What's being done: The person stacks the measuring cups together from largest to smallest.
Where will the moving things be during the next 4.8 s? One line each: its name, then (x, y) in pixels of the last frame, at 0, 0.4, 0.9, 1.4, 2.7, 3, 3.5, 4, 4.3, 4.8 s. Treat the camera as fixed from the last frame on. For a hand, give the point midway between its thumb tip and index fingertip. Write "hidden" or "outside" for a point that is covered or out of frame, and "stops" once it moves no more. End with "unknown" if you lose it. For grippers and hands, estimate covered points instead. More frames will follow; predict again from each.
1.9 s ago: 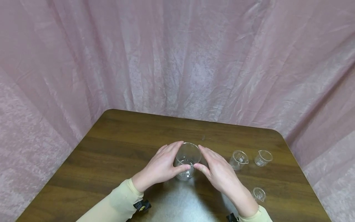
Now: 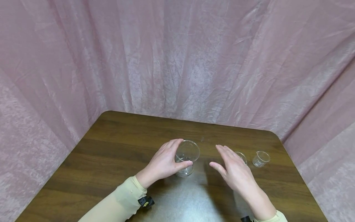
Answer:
medium clear glass beaker: (242, 157) (242, 157) (242, 157) (242, 157) (242, 157) (236, 162) (236, 161) (235, 162) (234, 162) (231, 160)
right hand: (211, 154) (220, 152) (228, 153) (231, 155) (236, 157) (236, 157) (236, 157) (235, 161) (233, 161) (230, 158)

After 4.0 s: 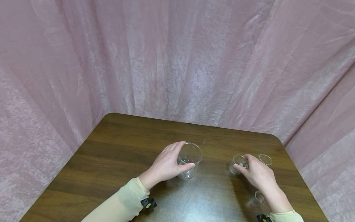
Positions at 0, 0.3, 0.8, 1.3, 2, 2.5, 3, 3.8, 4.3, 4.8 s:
medium clear glass beaker: (239, 164) (237, 164) (235, 162) (229, 159) (222, 155) (220, 152) (214, 150) (209, 146) (204, 144) (199, 146)
right hand: (237, 163) (235, 163) (232, 161) (226, 158) (220, 154) (218, 151) (214, 149) (207, 144) (201, 144) (197, 144)

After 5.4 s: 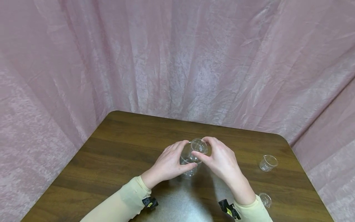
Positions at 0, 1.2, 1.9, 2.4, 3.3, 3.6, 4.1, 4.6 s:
medium clear glass beaker: (198, 149) (195, 153) (193, 154) (192, 155) (190, 159) (189, 160) (189, 162) (190, 163)
right hand: (196, 147) (193, 151) (191, 152) (190, 152) (190, 155) (190, 157) stops

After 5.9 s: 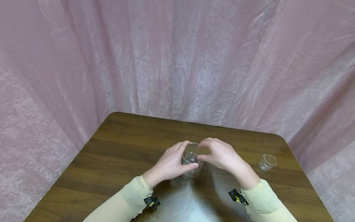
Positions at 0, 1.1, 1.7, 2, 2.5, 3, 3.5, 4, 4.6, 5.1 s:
right hand: (196, 151) (206, 149) (214, 148) (218, 148) (227, 146) (237, 147) (244, 146) (251, 147) (260, 148) (264, 150)

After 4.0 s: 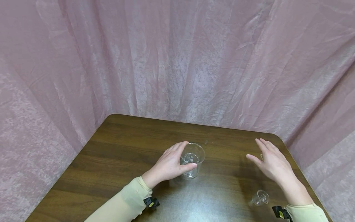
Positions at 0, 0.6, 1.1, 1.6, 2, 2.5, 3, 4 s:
right hand: (249, 146) (257, 148) (261, 149) (262, 151) (261, 153) (261, 154) (264, 156) (265, 158)

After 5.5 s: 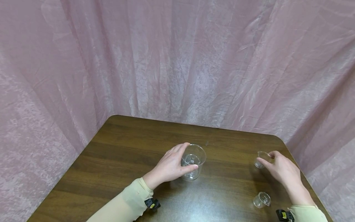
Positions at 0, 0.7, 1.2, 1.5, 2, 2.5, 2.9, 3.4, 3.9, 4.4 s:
small clear glass beaker: (263, 160) (254, 154) (250, 151) (248, 151) (243, 150) (239, 150) (236, 149) (230, 147) (225, 146) (219, 146)
right hand: (262, 155) (253, 151) (248, 148) (247, 148) (242, 148) (237, 147) (233, 146) (228, 144) (223, 144) (217, 144)

